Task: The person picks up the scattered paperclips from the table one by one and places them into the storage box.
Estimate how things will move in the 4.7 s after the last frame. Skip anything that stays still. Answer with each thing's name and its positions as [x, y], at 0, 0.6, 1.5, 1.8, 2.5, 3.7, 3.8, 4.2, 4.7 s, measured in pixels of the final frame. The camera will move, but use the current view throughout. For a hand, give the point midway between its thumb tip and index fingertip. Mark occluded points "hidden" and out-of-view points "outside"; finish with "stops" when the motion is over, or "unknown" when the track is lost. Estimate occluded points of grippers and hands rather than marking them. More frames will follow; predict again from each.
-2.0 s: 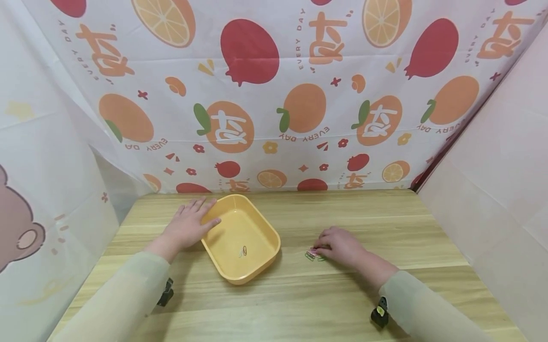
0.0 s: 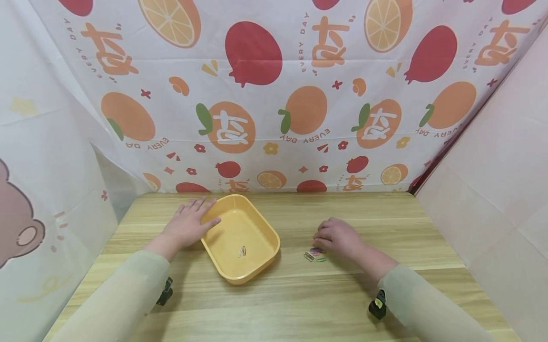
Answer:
red paperclip: [313, 240] [301, 230] [263, 238] [254, 245] hidden [247, 250] stops
right hand: [300, 243] [287, 231] [250, 238] [242, 244] [236, 253] [235, 235] [238, 233] [261, 230] [289, 244]

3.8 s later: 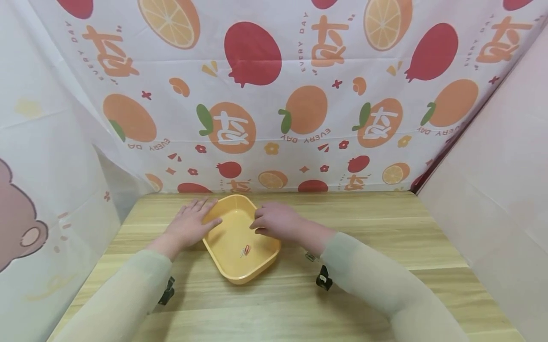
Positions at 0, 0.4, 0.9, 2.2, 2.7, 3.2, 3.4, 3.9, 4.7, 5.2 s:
white paperclip: hidden hidden hidden hidden hidden hidden hidden [314, 250] [310, 239] [290, 228]
right hand: [239, 233] [262, 229] [290, 244] [300, 259] [300, 257] [302, 253] [302, 252] [302, 251] [299, 240] [279, 229]

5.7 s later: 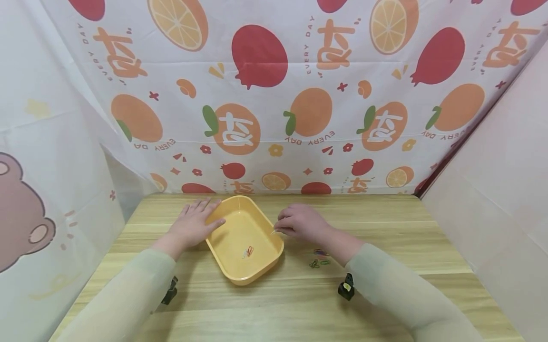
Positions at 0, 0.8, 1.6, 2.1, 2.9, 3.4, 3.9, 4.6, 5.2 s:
white paperclip: [274, 232] [250, 248] stops
right hand: [261, 232] [241, 250] [238, 250] [235, 239] [262, 230] [294, 247] [307, 257] [302, 264] [303, 264]

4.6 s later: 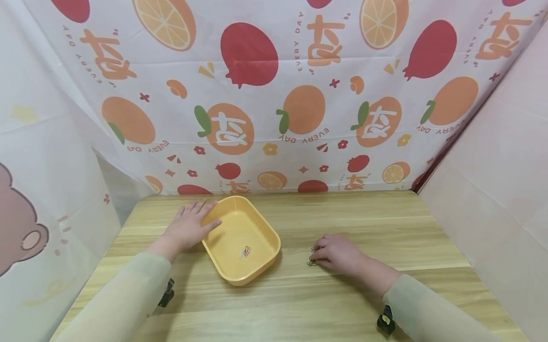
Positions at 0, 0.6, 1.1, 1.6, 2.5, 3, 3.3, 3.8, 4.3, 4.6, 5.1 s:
black paperclip: [311, 261] [312, 262] [314, 259] [312, 254] [282, 231] [262, 231] [253, 236] [241, 247] stops
right hand: [299, 263] [299, 263] [300, 260] [298, 255] [269, 233] [250, 233] [240, 237] [229, 247] [229, 250] [229, 251] [229, 245]

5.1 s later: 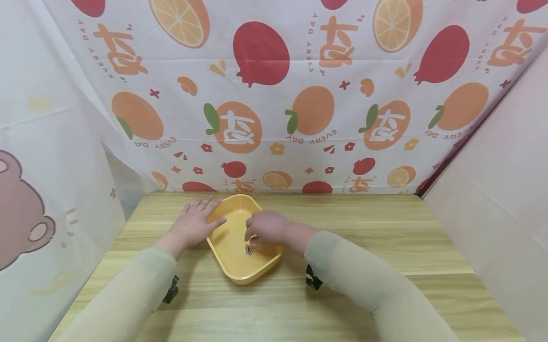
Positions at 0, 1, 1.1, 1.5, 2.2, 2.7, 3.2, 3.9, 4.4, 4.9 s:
right hand: [234, 244] [273, 233] [280, 236] [304, 250] [311, 253] [312, 255] [312, 254] [312, 252] [315, 252] [318, 256]

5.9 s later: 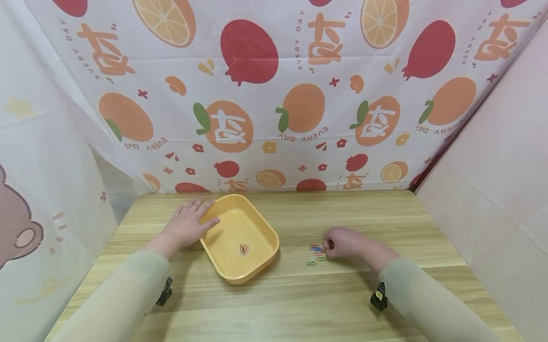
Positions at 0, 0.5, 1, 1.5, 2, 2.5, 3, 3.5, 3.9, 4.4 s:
red paperclip: [325, 249] [325, 250] [323, 251] [323, 251] [322, 245] [312, 233] [285, 227] [254, 231] [244, 243] [241, 249]
right hand: [317, 253] [316, 255] [312, 255] [312, 252] [310, 246] [302, 234] [273, 227] [242, 231] [230, 242] [227, 251]

